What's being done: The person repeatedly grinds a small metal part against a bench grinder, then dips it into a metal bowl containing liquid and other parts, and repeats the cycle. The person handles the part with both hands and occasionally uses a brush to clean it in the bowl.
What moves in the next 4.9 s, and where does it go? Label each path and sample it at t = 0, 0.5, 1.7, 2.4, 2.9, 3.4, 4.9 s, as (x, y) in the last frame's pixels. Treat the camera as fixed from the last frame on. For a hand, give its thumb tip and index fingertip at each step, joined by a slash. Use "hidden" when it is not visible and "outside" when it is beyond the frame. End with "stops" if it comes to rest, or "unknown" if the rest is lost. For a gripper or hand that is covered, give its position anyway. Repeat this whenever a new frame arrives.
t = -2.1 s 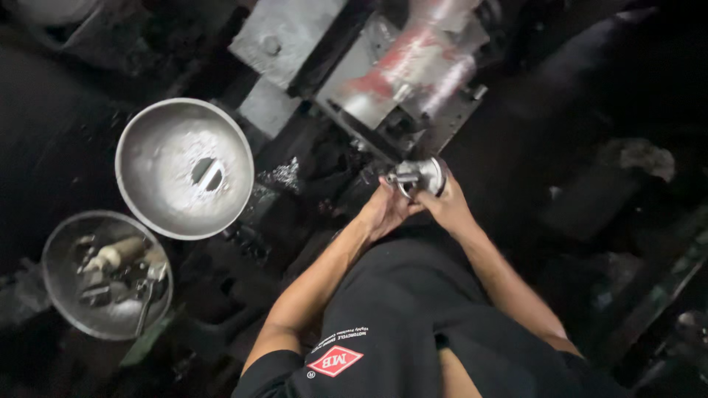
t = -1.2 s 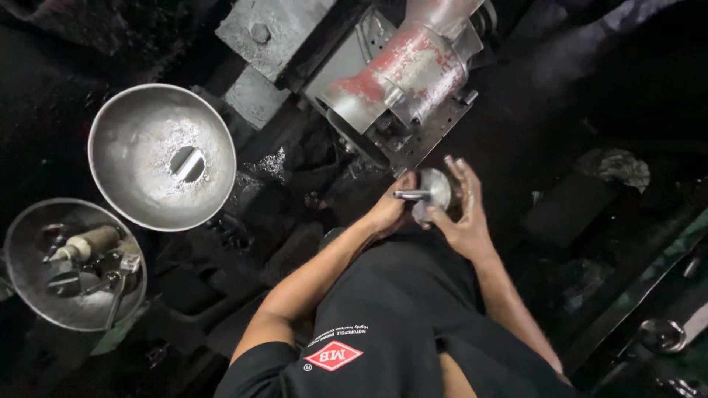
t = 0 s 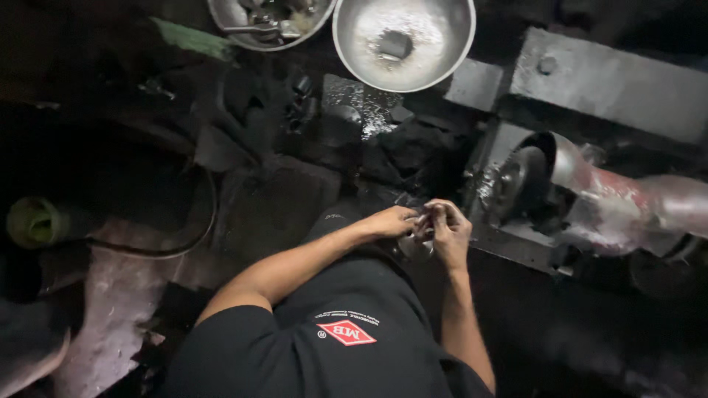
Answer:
steel crank disc with shaft and hole: (418, 238) (345, 157) (270, 30) (336, 32) (327, 26) (330, 17) (338, 27)
dark-handled cleaning brush: (257, 30) (257, 30) (378, 60) (375, 7) outside (351, 62) (316, 72)
left hand: (420, 224)/(425, 223) (362, 138)/(368, 152) (257, 1)/(300, 3) outside/(369, 13) outside/(357, 3) outside outside
right hand: (437, 205)/(427, 207) (332, 114)/(329, 126) (374, 75)/(372, 46) (373, 7)/outside outside (345, 47)/(339, 35) (298, 59)/(293, 40)

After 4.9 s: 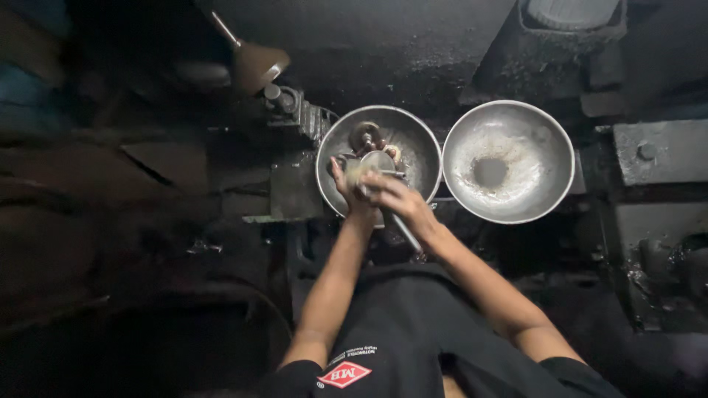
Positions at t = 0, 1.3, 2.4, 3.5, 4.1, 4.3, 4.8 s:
steel crank disc with shaft and hole: (376, 168) (356, 172) (367, 174) (378, 189) (367, 180) (357, 168) (320, 171)
dark-handled cleaning brush: (389, 212) (391, 205) (409, 200) (411, 169) (402, 164) (384, 203) (350, 208)
left hand: (332, 158)/(375, 142) (332, 155)/(354, 140) (344, 159)/(369, 148) (367, 159)/(393, 160) (347, 160)/(371, 150) (332, 157)/(351, 139) (294, 162)/(307, 142)
right hand: (381, 215)/(374, 206) (386, 210)/(382, 200) (407, 213)/(398, 199) (412, 172)/(398, 166) (400, 179)/(392, 162) (381, 216)/(370, 198) (411, 192)/(399, 165)

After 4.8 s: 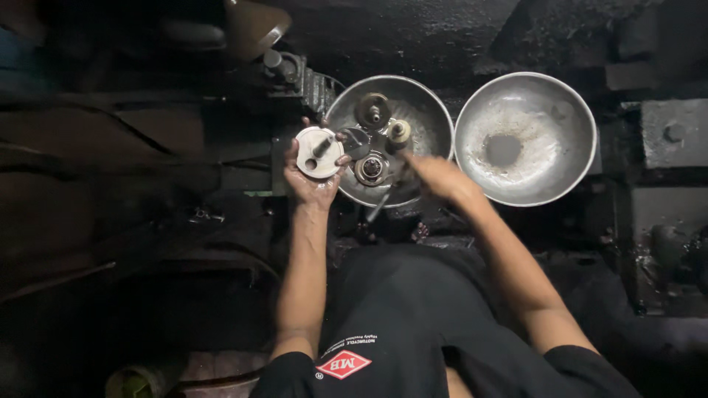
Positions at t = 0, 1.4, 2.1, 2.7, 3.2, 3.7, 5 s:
steel crank disc with shaft and hole: (319, 153) (399, 154) (398, 152) (401, 146) (408, 159) (405, 151) (406, 138)
beige plastic squeeze bottle: (398, 134) (442, 124) (476, 84) (455, 104) (447, 142) (462, 110) (420, 110)
left hand: (292, 143)/(306, 121) (392, 122)/(414, 126) (384, 126)/(411, 121) (394, 128)/(411, 128) (411, 139)/(423, 133) (409, 142)/(410, 134) (382, 130)/(379, 114)
right hand: (415, 176)/(403, 147) (447, 131)/(451, 94) (452, 106)/(452, 85) (433, 137)/(430, 112) (430, 161)/(432, 127) (447, 141)/(447, 98) (439, 160)/(443, 146)

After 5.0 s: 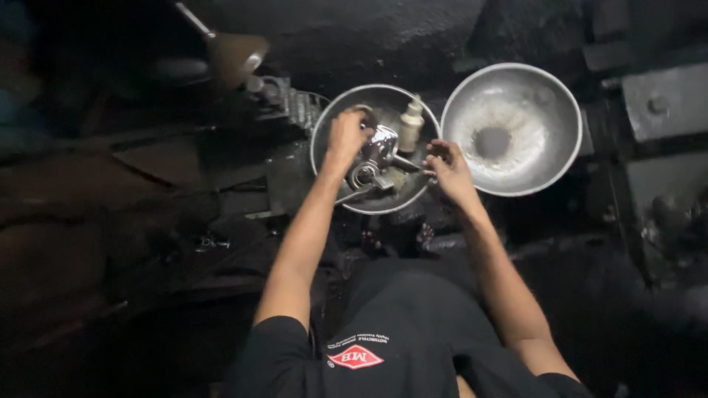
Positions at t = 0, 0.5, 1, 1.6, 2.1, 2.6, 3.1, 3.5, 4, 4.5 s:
steel crank disc with hollow pin: (363, 119) (362, 86) (338, 167) (339, 154) (417, 165) (685, 252) outside outside outside outside
left hand: (371, 132)/(365, 116) (327, 97)/(326, 89) (351, 172)/(351, 158) (349, 190)/(354, 177) (403, 202)/(408, 192) (548, 248)/(555, 243) (680, 286)/(673, 271) (702, 291)/(701, 279) (695, 283)/(690, 276) (687, 278)/(684, 259)
right hand: (430, 155)/(433, 141) (477, 194)/(473, 190) (458, 184)/(453, 179) (468, 194)/(465, 190) (473, 224)/(469, 218) (594, 256)/(569, 234) outside/(683, 270) outside/(706, 283) outside outside/(677, 263)

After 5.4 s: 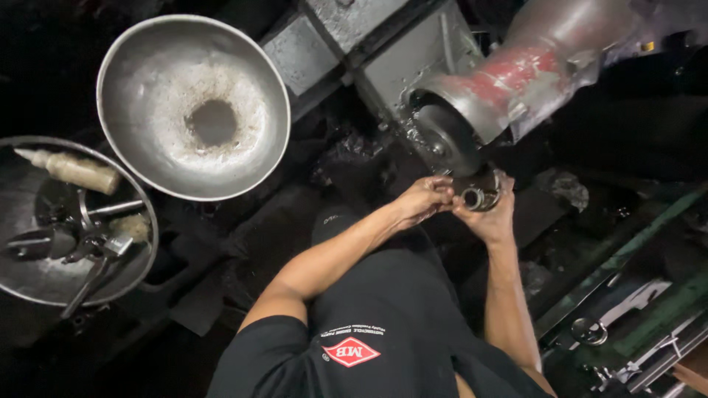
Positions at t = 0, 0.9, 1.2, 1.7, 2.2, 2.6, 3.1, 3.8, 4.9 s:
steel crank disc with hollow pin: (479, 190) (480, 190) (483, 180) (461, 175) (470, 171) (462, 164) (442, 181) (443, 172) (466, 167)
left hand: (455, 192)/(459, 180) (456, 193)/(461, 184) (457, 190)/(459, 174) (446, 192)/(452, 188) (451, 187)/(452, 190) (450, 182)/(453, 183) (431, 204)/(428, 177) (453, 190)/(452, 169) (473, 186)/(466, 160)
right hand: (453, 197)/(486, 170) (455, 199)/(475, 171) (460, 195)/(481, 164) (454, 191)/(458, 169) (459, 188)/(466, 172) (460, 180)/(458, 166) (446, 196)/(437, 174) (439, 181)/(420, 181) (456, 182)/(440, 174)

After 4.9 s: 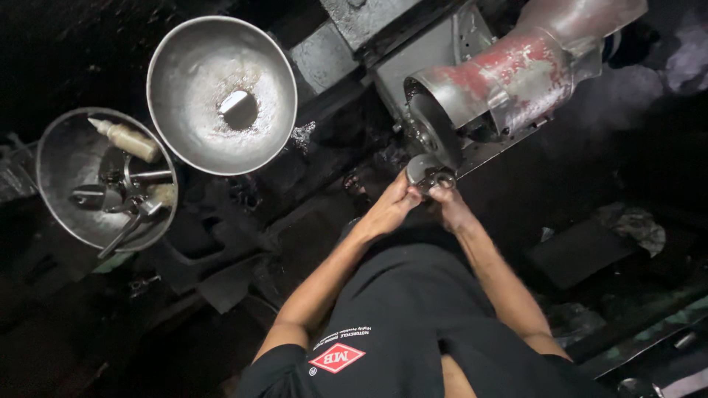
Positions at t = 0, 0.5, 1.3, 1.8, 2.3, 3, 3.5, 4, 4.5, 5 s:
steel crank disc with hollow pin: (430, 175) (411, 178) (483, 181) (452, 187) (427, 187) (422, 217) (418, 191) (432, 193) (427, 202) (434, 175)
left hand: (422, 191)/(427, 167) (390, 185)/(406, 166) (460, 186)/(470, 187) (424, 196)/(444, 192) (396, 189)/(427, 186) (378, 219)/(421, 197) (400, 204)/(409, 197) (416, 198)/(425, 191) (410, 196)/(416, 196) (413, 185)/(422, 181)
right hand: (424, 189)/(414, 180) (416, 191)/(393, 181) (473, 194)/(456, 182) (440, 203)/(441, 196) (412, 198)/(416, 187) (423, 234)/(423, 207) (395, 203)/(413, 175) (409, 201)/(429, 180) (395, 217)/(429, 186) (418, 186)/(431, 163)

